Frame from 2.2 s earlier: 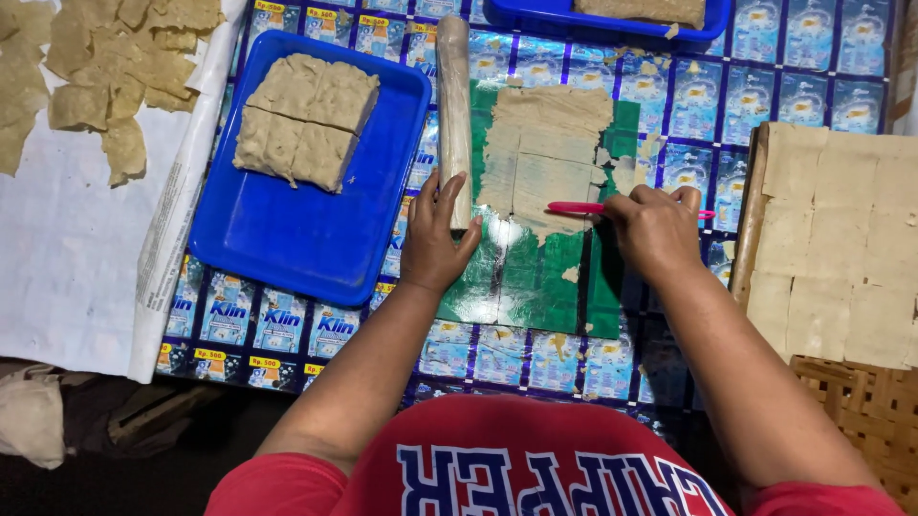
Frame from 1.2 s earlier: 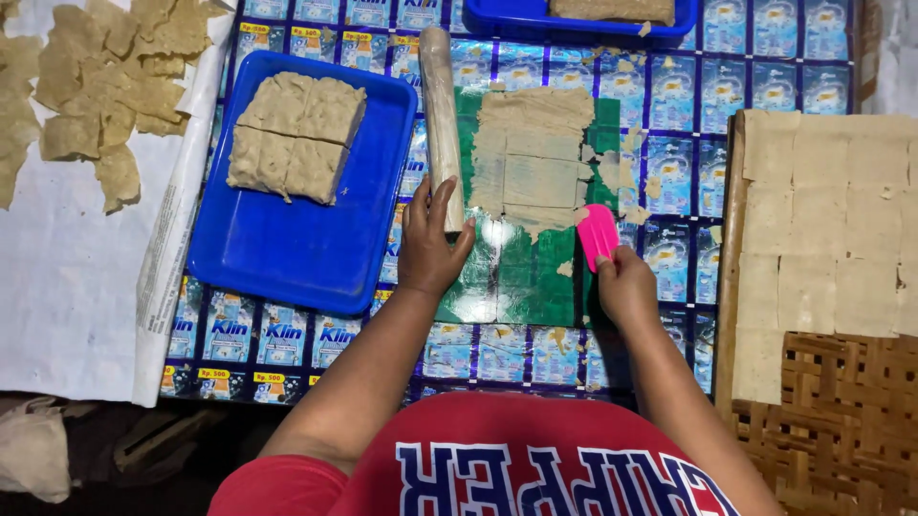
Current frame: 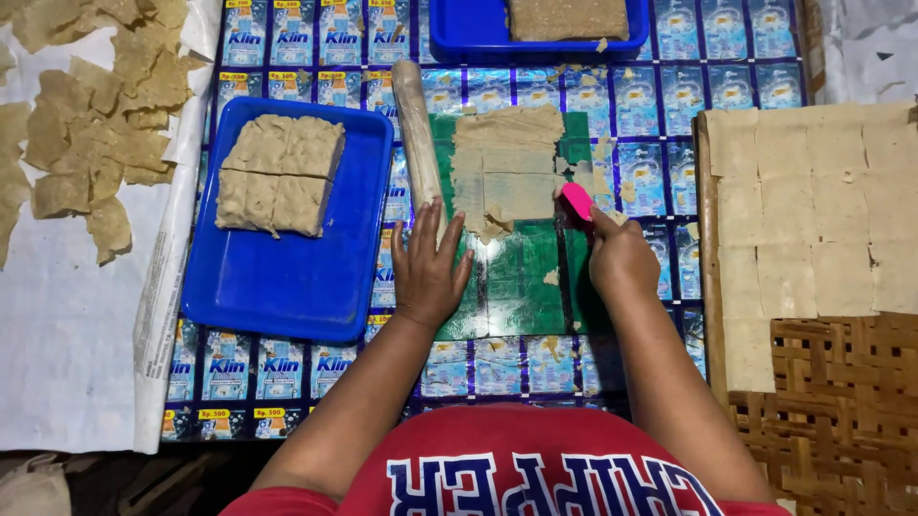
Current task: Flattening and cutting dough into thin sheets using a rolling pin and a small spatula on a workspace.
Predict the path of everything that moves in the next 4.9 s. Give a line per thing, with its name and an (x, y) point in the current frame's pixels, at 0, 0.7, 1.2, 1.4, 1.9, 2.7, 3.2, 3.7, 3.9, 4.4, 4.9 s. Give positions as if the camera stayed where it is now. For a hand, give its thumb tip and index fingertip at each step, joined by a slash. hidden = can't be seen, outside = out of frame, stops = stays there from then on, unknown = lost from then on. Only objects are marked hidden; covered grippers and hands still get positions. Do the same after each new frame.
pink plastic spatula: (590, 215) (580, 218) (589, 214) (618, 183) (545, 167) (542, 167) (539, 166) (582, 148) (567, 203) (601, 177) (590, 165)
left hand: (472, 250)/(464, 215) (509, 238)/(525, 222) (483, 234)/(489, 231) (458, 232)/(463, 226) (459, 237)/(467, 225) (458, 236)/(467, 222) (459, 237)/(469, 222) (459, 237)/(468, 224) (459, 235)/(469, 221) (467, 235)/(468, 231) (464, 234)/(468, 232)
right hand: (600, 240)/(590, 214) (593, 243)/(581, 212) (592, 232)/(592, 211) (623, 201)/(624, 189) (555, 177)/(547, 170) (544, 173)/(542, 173) (540, 173)/(537, 170) (589, 167)/(592, 159) (574, 214)/(579, 210) (615, 195)/(612, 183) (602, 177)/(597, 168)

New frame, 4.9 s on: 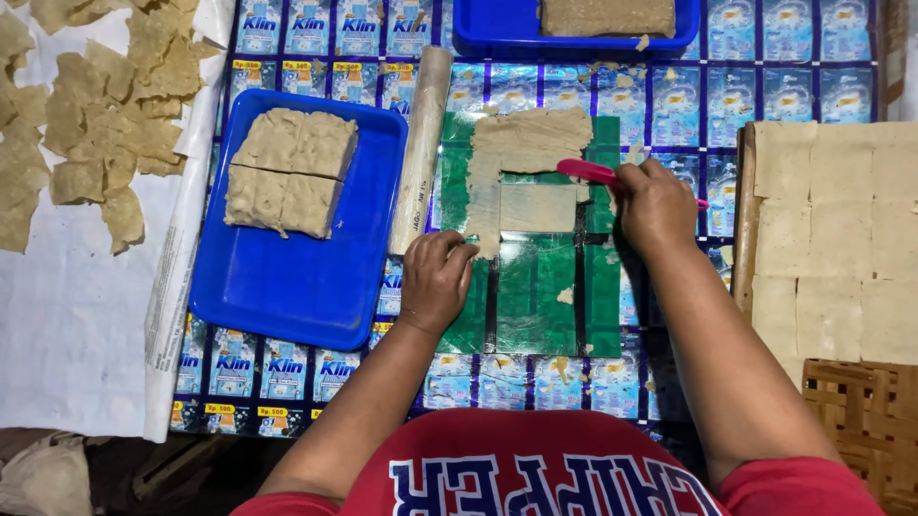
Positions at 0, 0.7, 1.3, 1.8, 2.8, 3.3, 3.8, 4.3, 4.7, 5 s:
pink plastic spatula: (611, 176) (592, 219) (624, 226) (608, 263) (621, 250) stops
thin rectangular dough sheet: (538, 208) (538, 208) (538, 208) (538, 210) (504, 209) (614, 298) (875, 334) (860, 391) (865, 406) (861, 411)
left hand: (470, 252)/(474, 250) (469, 253)/(472, 246) (475, 258)/(472, 248) (559, 275)/(538, 212) (486, 193)/(493, 196) (570, 253)/(595, 266) (660, 358)/(673, 330) stops
right hand: (624, 191)/(618, 181) (588, 234)/(601, 233) (616, 243)/(623, 240) (616, 281)/(594, 259) (581, 240)/(553, 227) (665, 315)/(661, 309) (890, 363)/(911, 376) (865, 418)/(886, 424) (869, 436)/(889, 443) (865, 438)/(881, 438)

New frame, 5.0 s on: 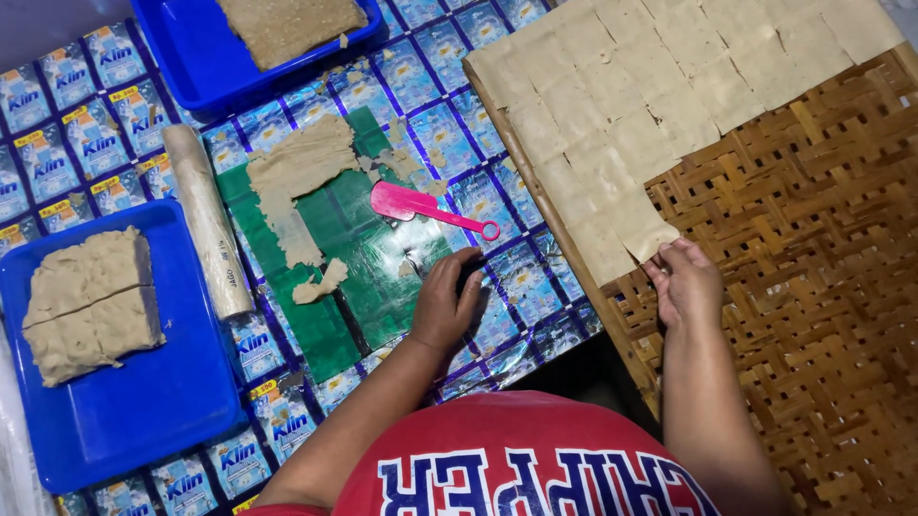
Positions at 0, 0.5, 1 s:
thin rectangular dough sheet: (641, 228) (621, 230) (621, 230)
left hand: (478, 275)/(478, 252) (433, 256)/(451, 238) (363, 285)/(360, 267)
right hand: (667, 247)/(677, 240) (664, 235)/(652, 246) (460, 236)/(446, 220)

